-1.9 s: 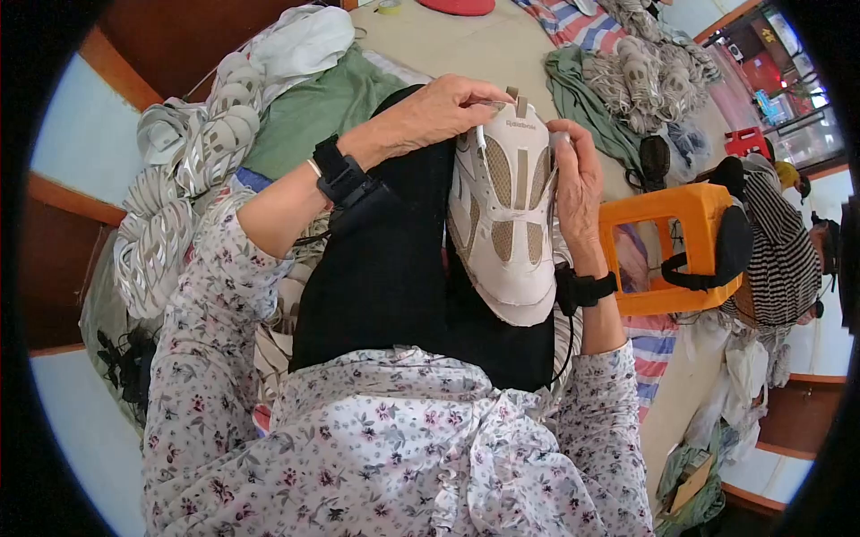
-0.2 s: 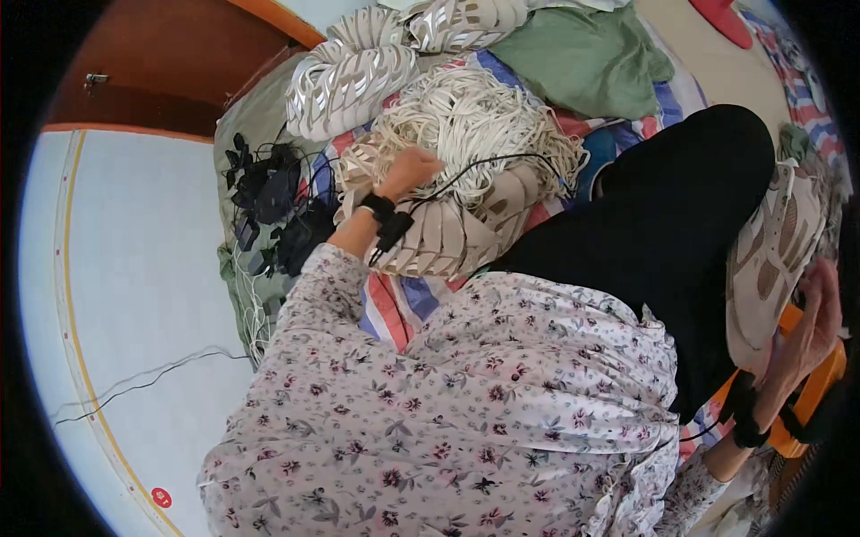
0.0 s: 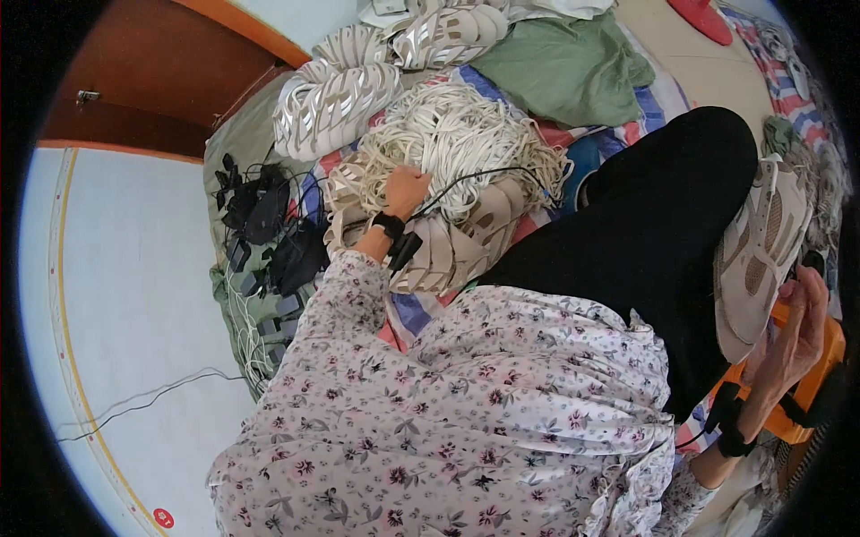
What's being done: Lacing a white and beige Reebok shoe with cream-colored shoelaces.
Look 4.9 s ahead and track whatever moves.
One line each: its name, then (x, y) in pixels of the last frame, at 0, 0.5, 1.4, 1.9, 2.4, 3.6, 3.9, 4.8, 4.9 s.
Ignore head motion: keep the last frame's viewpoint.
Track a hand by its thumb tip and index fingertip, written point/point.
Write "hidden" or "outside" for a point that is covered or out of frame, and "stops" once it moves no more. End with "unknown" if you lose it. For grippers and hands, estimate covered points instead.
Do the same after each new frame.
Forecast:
cream flat shoelace: hidden (441, 144) (782, 319) (734, 258) (716, 256) (691, 224) (690, 226) (735, 303) (742, 318)
left hand: (432, 175)/(421, 185) (455, 151)/(464, 151) (792, 301)/(752, 322) (480, 54)/(481, 53) (414, 71)/(424, 71) (739, 349)/(726, 333) (745, 345)/(722, 344) (722, 84)/(730, 98) (753, 152)/(751, 139)
right hand: (792, 294)/(800, 272) (752, 309)/(758, 291) (789, 361)/(778, 296) unknown

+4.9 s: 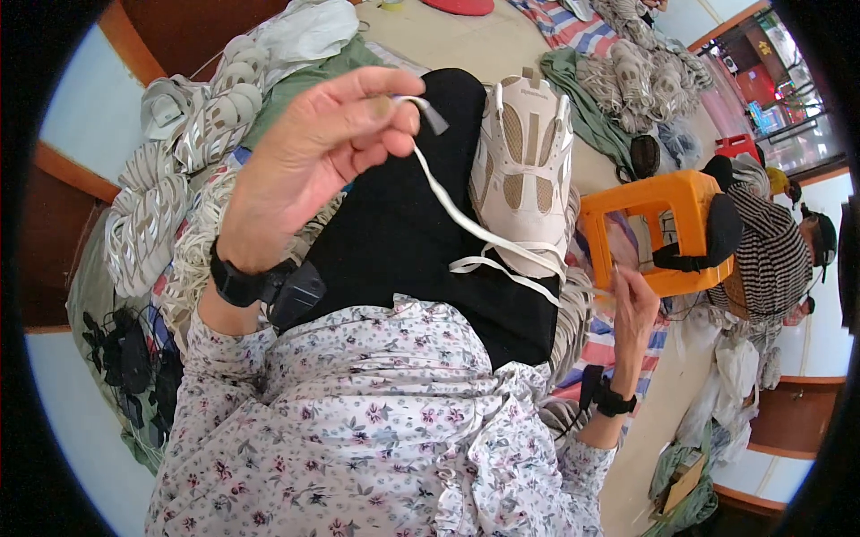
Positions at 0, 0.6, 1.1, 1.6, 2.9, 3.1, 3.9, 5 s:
white and beige Reebok shoe upper: (524, 173) (529, 170) (536, 182) (531, 176) (525, 174) (528, 176) (539, 181) (539, 181)
cream flat shoelace: (490, 242) (502, 261) (511, 272) (507, 269) (485, 266) (486, 267) (495, 264) (500, 263)
left hand: (388, 98)/(415, 84) (457, 186)/(466, 199) (473, 193)/(474, 214) (464, 190)/(466, 206) (460, 172)/(469, 181) (460, 172)/(475, 178) (480, 119)/(499, 121) (528, 137)/(532, 159)
right hand: (619, 275)/(616, 277) (562, 181)/(560, 179) (572, 181)/(573, 178) (559, 177)/(559, 171) (526, 184)/(520, 168) (531, 180)/(521, 163) (530, 96)/(534, 92) (541, 128)/(532, 127)

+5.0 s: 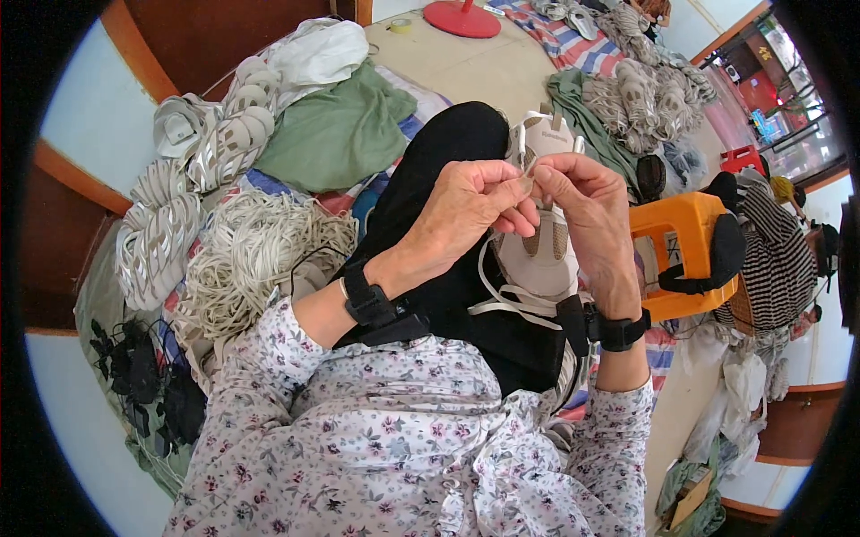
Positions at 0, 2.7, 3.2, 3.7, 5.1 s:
cream flat shoelace: (503, 298) (430, 130) (561, 188) (546, 188) (542, 199)
right hand: (542, 170)/(534, 168) (549, 227)/(546, 174) (788, 343)/(796, 322) (709, 456)/(725, 444) (576, 211)/(575, 218)

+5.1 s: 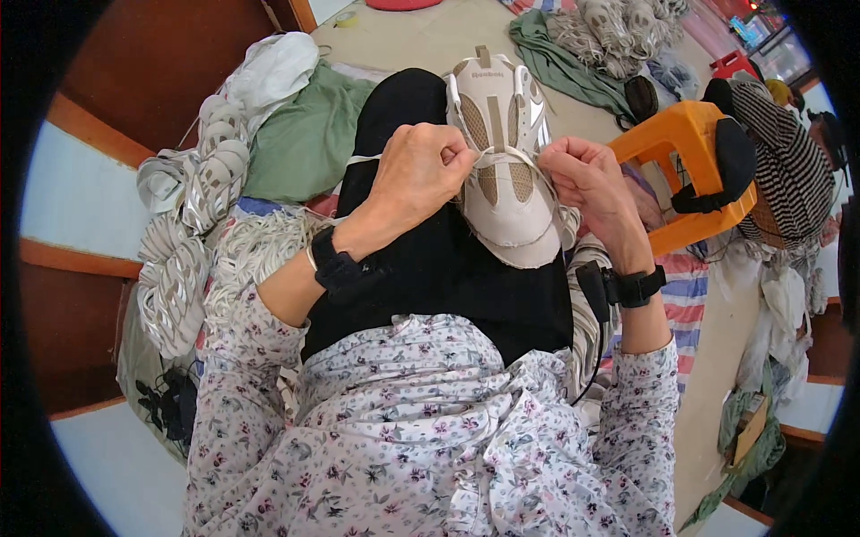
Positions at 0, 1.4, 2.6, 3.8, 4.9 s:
white and beige Reebok shoe upper: (501, 158) (534, 194) (538, 193) (546, 186) (530, 174)
cream flat shoelace: (504, 152) (491, 210) (502, 207) (529, 154) (538, 141)
left hand: (468, 154)/(457, 158) (496, 197)/(497, 170) (506, 190)/(499, 167) (513, 168)/(509, 149) (489, 190)/(486, 196)
right hand: (547, 155)/(548, 163) (525, 170)/(520, 160) (523, 172)/(517, 171) (534, 116)/(539, 112) (657, 54)/(643, 65)

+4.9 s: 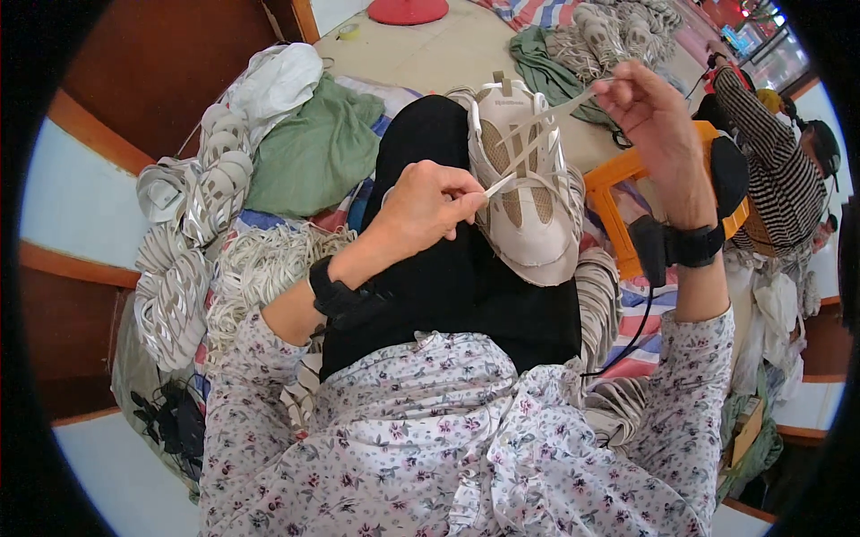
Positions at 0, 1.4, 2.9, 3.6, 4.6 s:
cream flat shoelace: (527, 152) (467, 167) (472, 172) stops
left hand: (483, 197)/(480, 203) (290, 136)/(297, 137) (378, 168)/(387, 164) (376, 173)/(386, 169) (370, 169)/(376, 164)
right hand: (635, 67)/(622, 78) (586, 164)/(580, 159) (552, 175)/(555, 182) (555, 180)/(565, 185) (555, 150)/(564, 148)

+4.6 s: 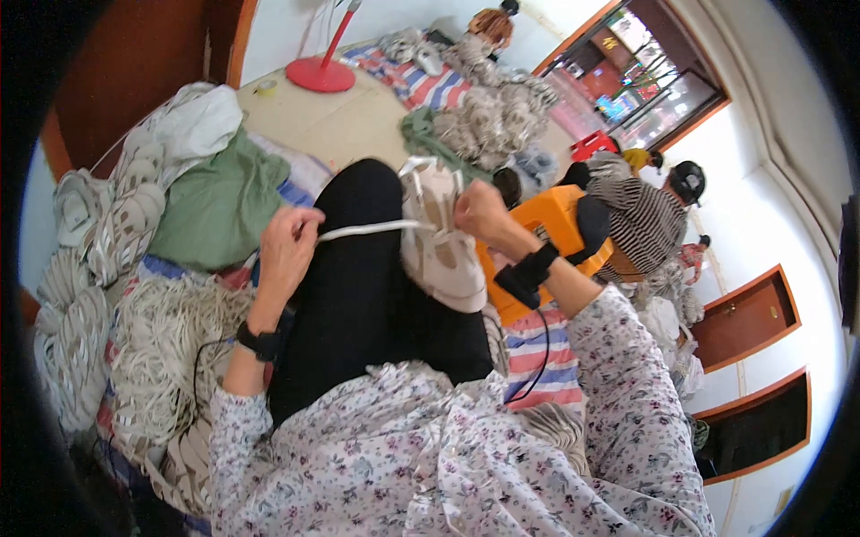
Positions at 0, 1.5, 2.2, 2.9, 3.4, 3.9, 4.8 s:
white and beige Reebok shoe upper: (438, 235) (461, 238) stops
cream flat shoelace: (396, 226) (445, 221) (424, 215) (395, 216) (414, 214) (363, 200) (436, 227)
left hand: (311, 219)/(315, 215) (411, 175)/(417, 192) (121, 94)/(128, 84) unknown
right hand: (457, 213)/(463, 212) (469, 237)/(476, 235) (485, 227)/(484, 223) (472, 226)/(460, 217) (476, 219)/(468, 214) (425, 196)/(427, 191) (465, 224)/(464, 220)

